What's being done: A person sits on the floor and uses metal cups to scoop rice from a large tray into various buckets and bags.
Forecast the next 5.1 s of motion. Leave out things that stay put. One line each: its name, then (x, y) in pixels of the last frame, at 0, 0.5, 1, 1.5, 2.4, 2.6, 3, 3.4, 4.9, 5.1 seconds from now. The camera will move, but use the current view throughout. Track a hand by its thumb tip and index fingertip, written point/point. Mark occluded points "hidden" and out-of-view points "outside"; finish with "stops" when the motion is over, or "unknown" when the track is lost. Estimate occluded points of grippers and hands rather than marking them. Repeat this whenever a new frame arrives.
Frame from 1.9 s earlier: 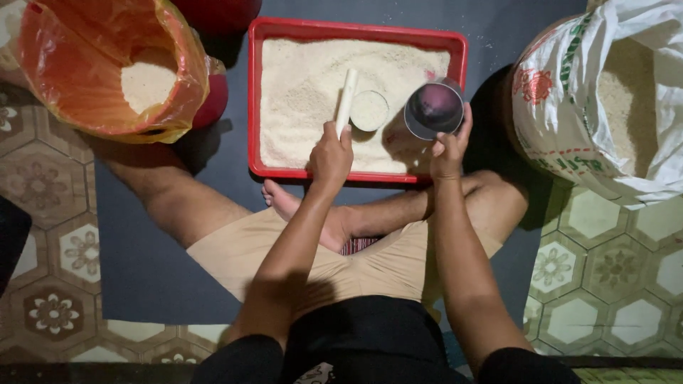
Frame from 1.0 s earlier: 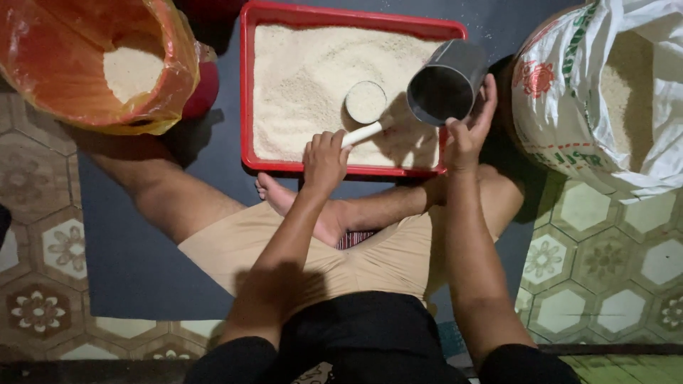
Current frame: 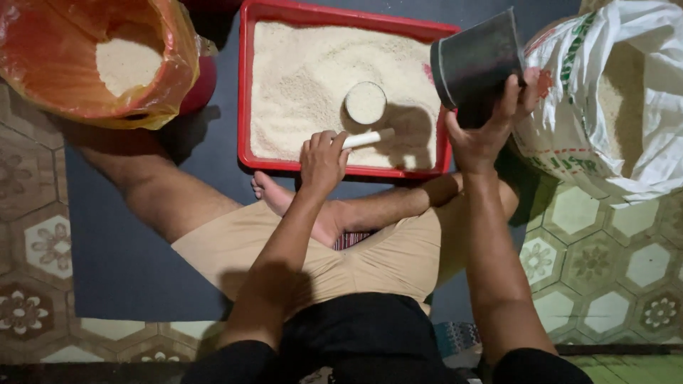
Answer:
small shiny metal cup: (365, 105) (365, 105) (365, 105) (365, 105) (339, 58) (217, 11) outside (56, 9) (46, 2) outside
large dark metal cup: (477, 60) (445, 101) (437, 102) (425, 99) (420, 104) (419, 99) (418, 100) (420, 100) (420, 94) (421, 95)
white leveling stick: (365, 139) (367, 153) (361, 162) stops
left hand: (346, 149)/(345, 132) (348, 157)/(346, 130) (355, 157)/(343, 126) (364, 143)/(343, 101) (365, 83)/(310, 28) (258, 28)/outside outside outside outside outside
right hand: (453, 105)/(511, 79) (453, 120)/(482, 105) (455, 119)/(456, 109) (448, 109)/(447, 102) (447, 110)/(436, 112) (445, 107)/(433, 109) (445, 107)/(434, 108) (447, 107)/(438, 108) (431, 104)/(437, 99) (431, 101)/(438, 97)

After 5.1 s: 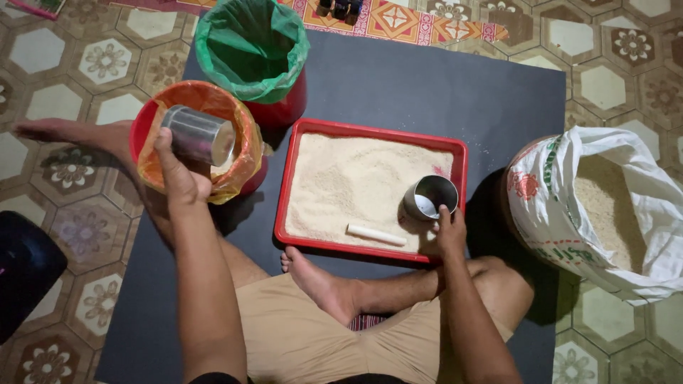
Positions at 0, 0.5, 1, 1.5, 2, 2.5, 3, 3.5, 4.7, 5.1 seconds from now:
small shiny metal cup: (198, 135) (204, 136) (259, 161) (340, 211) (339, 209) (343, 208) (369, 197) (329, 214) (383, 186) (394, 190)
large dark metal cup: (432, 199) (431, 201) (429, 201) (418, 196) (429, 190) (422, 172) (404, 190) (443, 187) (431, 205) (441, 190)
left hand: (157, 132)/(172, 128) (171, 128)/(180, 123) (236, 150)/(230, 130) (337, 199)/(317, 197) (355, 225)/(321, 193) (361, 220)/(319, 198) (380, 202)/(356, 197) (349, 225)/(309, 209) (378, 201)/(383, 194) (395, 211)/(400, 205)
right hand: (441, 204)/(447, 202) (441, 207)/(446, 205) (440, 206)/(445, 203) (425, 210)/(440, 207) (438, 193)/(452, 196) (407, 197)/(435, 168) (392, 208)/(419, 178) (429, 200)/(469, 178) (434, 211)/(462, 210) (425, 200)/(476, 185)

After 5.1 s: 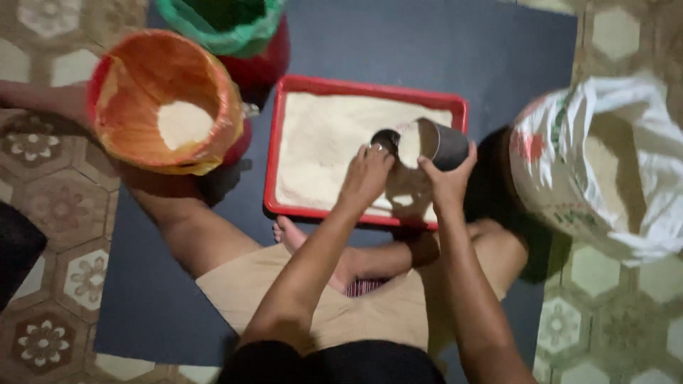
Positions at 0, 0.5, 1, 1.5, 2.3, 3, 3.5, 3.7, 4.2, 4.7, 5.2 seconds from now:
large dark metal cup: (435, 145) (430, 135) (438, 129) (439, 124) (436, 118) (448, 144) (438, 174) (434, 174) (434, 170) stops
white leveling stick: (379, 204) (379, 204) (358, 201) (364, 206) (346, 171) (320, 154) (325, 159) (342, 152) (395, 125) (401, 138) (394, 155)
left hand: (385, 167)/(391, 161) (367, 200)/(364, 178) (369, 203)/(361, 190) (374, 212)/(363, 198) (340, 182)/(334, 166) (316, 174)/(309, 152) (321, 175)/(315, 162) (337, 173)/(332, 157) (381, 139)/(380, 124) (373, 148)/(385, 135) (367, 159)/(381, 149)
right hand: (417, 156)/(473, 140) (407, 157)/(466, 122) (412, 157)/(472, 116) (417, 155)/(474, 109) (412, 154)/(469, 103) (426, 174)/(478, 134) (416, 200)/(460, 163) (413, 194)/(460, 163) (412, 189)/(461, 158) stops

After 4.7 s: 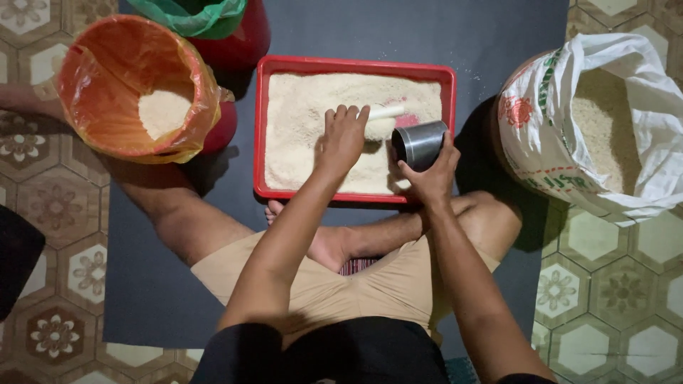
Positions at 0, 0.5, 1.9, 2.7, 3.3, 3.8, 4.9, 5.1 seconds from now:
small shiny metal cup: (378, 125) (378, 125) (366, 122) (303, 91) (132, 64) (128, 69) (137, 43) (158, 36)
white leveling stick: (377, 113) (371, 131) (339, 183) stops
left hand: (354, 127)/(365, 113) (348, 139)/(362, 128) (370, 145)/(352, 104) (335, 106)/(282, 63) (90, 35)/(68, 34) (53, 43)/(90, 52) (74, 37)/(100, 24) (96, 33)/(115, 8)
right hand: (398, 166)/(449, 130) (397, 166)/(448, 129) (390, 165)/(440, 129) (389, 163)/(440, 126) (388, 162)/(440, 124) (390, 161)/(440, 123) (397, 154)/(447, 119) (399, 151)/(449, 116)

